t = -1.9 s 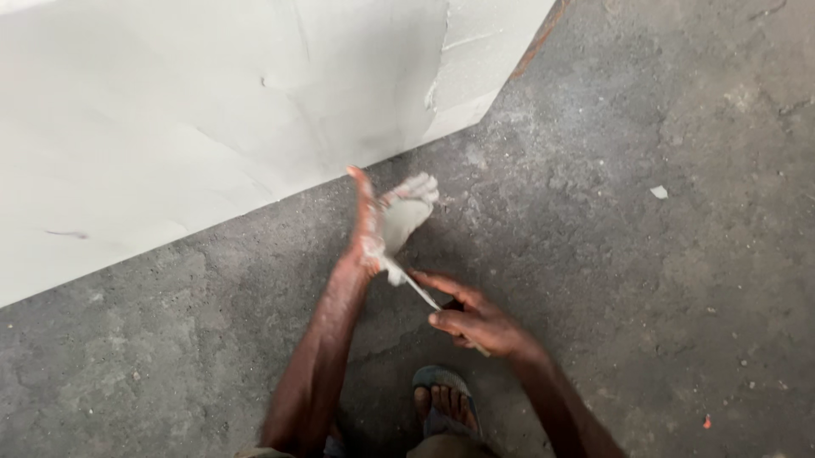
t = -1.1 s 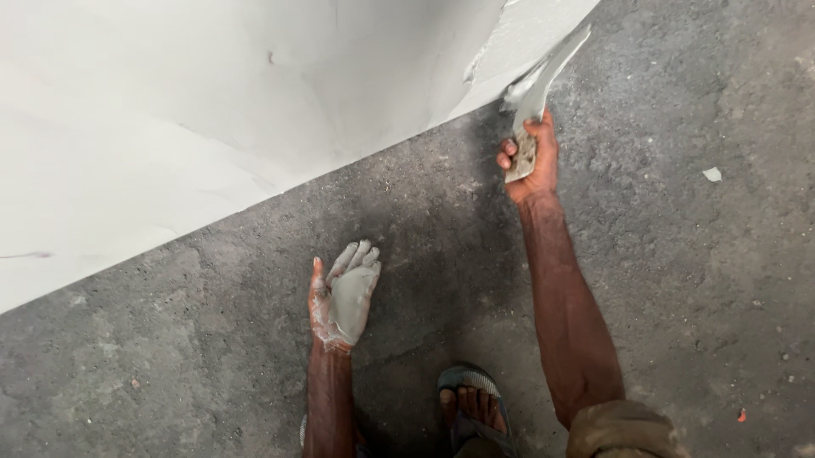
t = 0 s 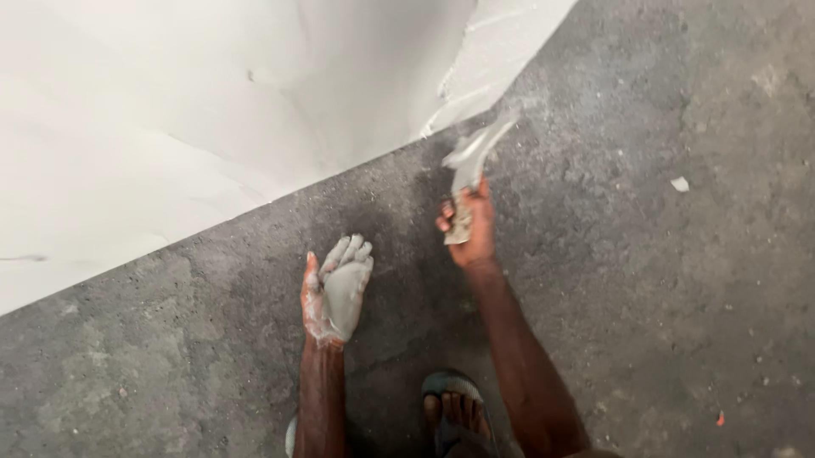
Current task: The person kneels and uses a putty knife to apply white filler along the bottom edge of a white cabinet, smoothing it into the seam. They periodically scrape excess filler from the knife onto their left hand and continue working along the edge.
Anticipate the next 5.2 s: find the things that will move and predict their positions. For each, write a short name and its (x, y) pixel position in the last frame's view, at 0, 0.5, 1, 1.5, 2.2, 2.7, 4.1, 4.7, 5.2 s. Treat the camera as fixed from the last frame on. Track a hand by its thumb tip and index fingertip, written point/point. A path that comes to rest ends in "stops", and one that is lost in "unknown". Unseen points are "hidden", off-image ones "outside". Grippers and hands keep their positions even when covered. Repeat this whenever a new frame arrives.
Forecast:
wide T-shaped putty knife: (470, 170) (513, 132) (515, 86) (452, 117) (419, 303) (542, 249) (489, 340) (450, 312) (587, 32)
lump of white filler: (344, 293) (356, 298) (356, 303) (357, 291) (390, 271) (436, 293) (468, 320) (430, 296) (402, 318)
left hand: (307, 259)/(350, 240) (322, 260)/(361, 244) (320, 265)/(357, 249) (323, 257)/(355, 240) (337, 258)/(388, 217) (367, 260)/(439, 232) (380, 246)/(458, 247) (368, 279)/(427, 237) (344, 282)/(396, 246)
right hand: (463, 192)/(467, 167) (508, 146)/(512, 124) (497, 105)/(519, 85) (431, 158)/(455, 137) (451, 358)/(445, 305) (571, 296)/(524, 253) (546, 344)/(484, 363) (472, 371)/(462, 316) (604, 127)/(612, 43)

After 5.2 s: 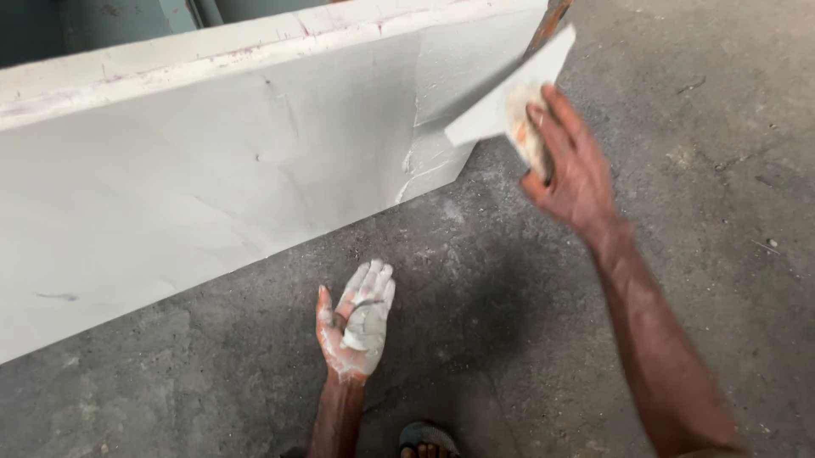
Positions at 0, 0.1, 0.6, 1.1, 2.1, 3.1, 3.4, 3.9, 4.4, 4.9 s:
wide T-shaped putty knife: (517, 104) (527, 77) (506, 78) (436, 260) (497, 50) (488, 284) (412, 305) (488, 71) (472, 56) (456, 162)
lump of white filler: (365, 326) (365, 328) (361, 330) (345, 297) (358, 335) (400, 303) (371, 292) (355, 328) (355, 324) (356, 316)
left hand: (318, 286)/(367, 263) (319, 290)/(367, 268) (319, 290)/(364, 271) (285, 271)/(348, 231) (316, 294)/(368, 276) (355, 260)/(406, 240) (316, 273)/(359, 235) (308, 297)/(353, 273) (311, 291)/(355, 271) (309, 285)/(355, 263)
right hand: (537, 175)/(534, 113) (554, 145)/(546, 83) (531, 146)/(513, 84) (464, 302)/(417, 264) (486, 121)/(508, 55) (488, 331)/(468, 283) (435, 355)/(414, 304) (480, 136)/(502, 80) (470, 113)/(491, 59) (455, 205)/(460, 165)

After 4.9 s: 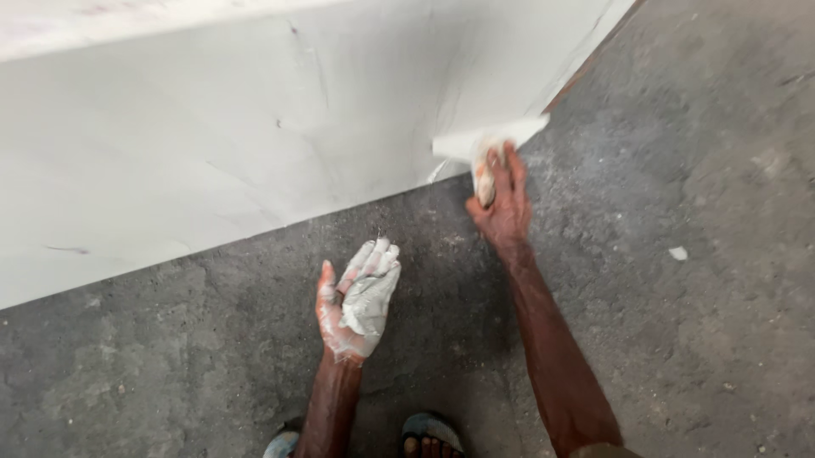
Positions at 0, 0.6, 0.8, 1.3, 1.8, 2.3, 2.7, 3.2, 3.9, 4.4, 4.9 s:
wide T-shaped putty knife: (489, 148) (445, 308) (415, 310) (484, 212) (481, 198) (482, 192) (506, 176) (508, 297) (509, 247) (483, 206) (490, 191)
lump of white filler: (368, 302) (411, 293) (373, 287) (342, 325) (340, 331) (341, 330) (354, 331) (406, 314) (369, 318) (346, 337) (350, 340)
left hand: (322, 265)/(371, 246) (369, 271)/(410, 252) (320, 271)/(365, 235) (292, 298)/(344, 270) (293, 305)/(342, 281) (294, 305)/(344, 282) (311, 301)/(358, 282) (370, 277)/(421, 271) (321, 287)/(371, 261) (303, 309)/(350, 289) (307, 312)/(356, 291)
right hand: (482, 194)/(494, 151) (451, 364)/(445, 306) (433, 356)/(421, 306) (514, 214)/(480, 205) (511, 197)/(474, 189) (510, 185)/(471, 182) (531, 168)/(482, 176) (543, 328)/(502, 307) (534, 259)/(505, 251) (513, 204)/(476, 198) (516, 185)/(475, 188)

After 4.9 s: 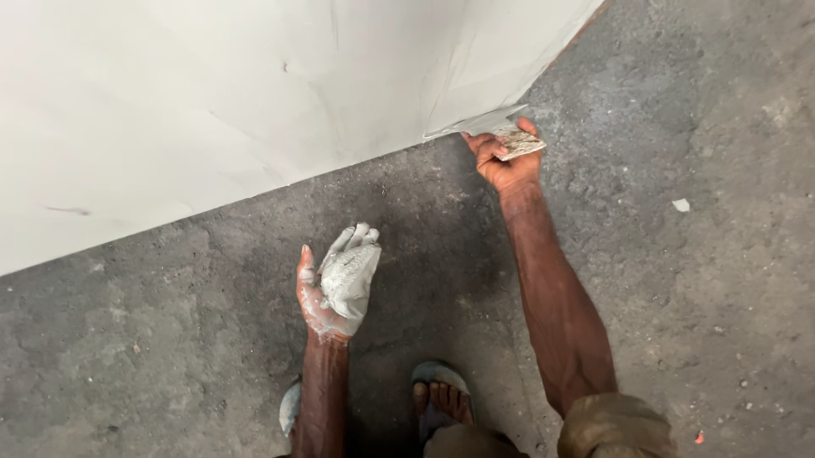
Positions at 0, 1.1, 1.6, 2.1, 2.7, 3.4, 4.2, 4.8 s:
wide T-shaped putty knife: (494, 127) (422, 263) (511, 279) (611, 186) outside (694, 23) (497, 273) (392, 301)
lump of white filler: (349, 280) (367, 240) (420, 277) (377, 277) (377, 276) (379, 276) (420, 272) (369, 261)
left hand: (304, 252)/(353, 231) (308, 225)/(360, 194) (367, 248)/(429, 225) (330, 253)/(384, 231) (330, 249)/(381, 228) (329, 244)/(381, 222) (369, 248)/(429, 225) (323, 256)/(370, 232)
right hand: (522, 118)/(478, 126) (445, 315)/(437, 263) (534, 302)/(507, 269) (587, 227)/(604, 179) (708, 14)/outside (636, 68)/(713, 15) (514, 298)/(491, 274) (414, 346)/(412, 297)

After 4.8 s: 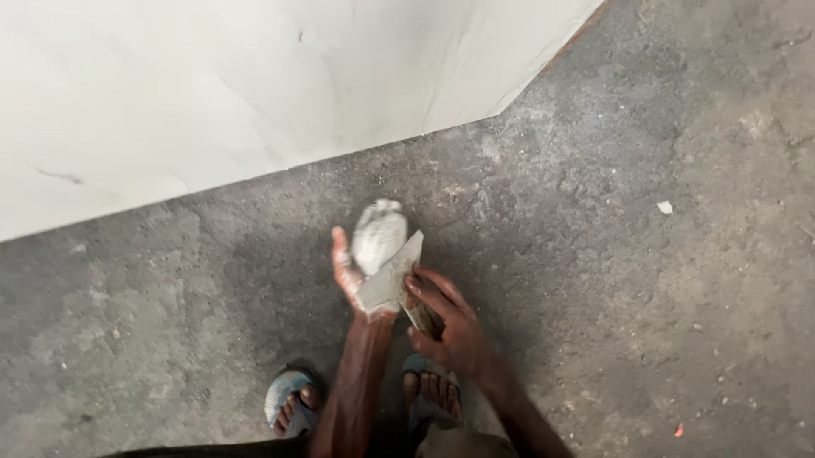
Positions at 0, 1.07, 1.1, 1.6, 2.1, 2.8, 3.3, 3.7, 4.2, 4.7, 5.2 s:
wide T-shaped putty knife: (400, 281) (460, 136) (471, 133) (566, 139) (567, 272) (517, 204) (429, 238) (90, 373) hidden hidden hidden
lump of white filler: (379, 239) (326, 261) (325, 260) (359, 265) (460, 261) (412, 241) (287, 229) outside hidden hidden hidden
left hand: (334, 231)/(381, 210) (276, 248)/(321, 219) (277, 248)/(321, 219) (313, 247)/(356, 223) (404, 223)/(475, 204) (367, 215)/(409, 198) (239, 203)/(280, 184) outside unknown
right hand: (421, 326)/(420, 277) (451, 150)/(462, 133) (464, 146)/(474, 130) (563, 154)/(569, 135) (595, 290)/(558, 272) (545, 221)/(522, 213) (415, 209)/(410, 218) unknown

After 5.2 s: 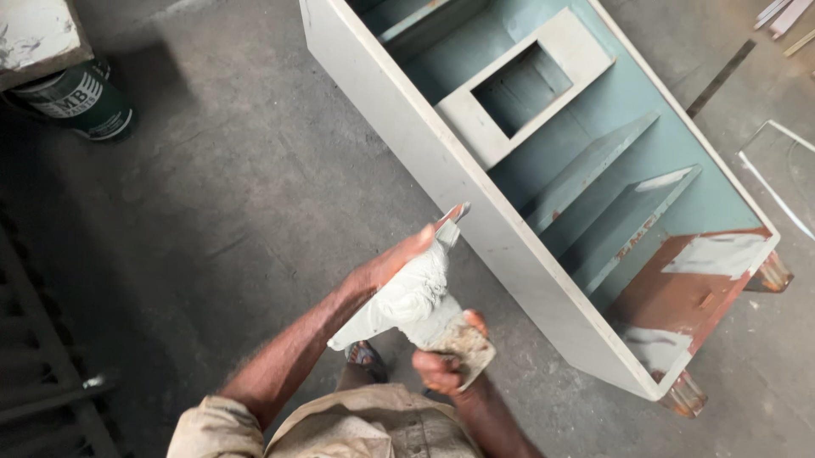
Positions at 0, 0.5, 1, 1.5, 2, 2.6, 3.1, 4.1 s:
wide T-shaped putty knife: (423, 316) (411, 297) (382, 288) (333, 222) (261, 82) (184, 61) (164, 24) (174, 176)
lump of white filler: (413, 290) (398, 275) (366, 273) (316, 202) (239, 70) (170, 77) (150, 15) (186, 162)
left hand: (426, 228)/(454, 208) (395, 220)/(408, 173) (256, 227)/(302, 232) (260, 246)/(278, 219) (130, 87)/(189, 80) (101, 14)/(191, 68) outside/(63, 8) (194, 105)/(216, 151)
right hand: (471, 311)/(426, 324) (455, 294)/(416, 313) (421, 266)/(382, 293) (379, 200)/(348, 240) (296, 87)/(261, 99) (201, 35)/(180, 53) (194, 18)/(172, 42) (147, 192)/(186, 181)

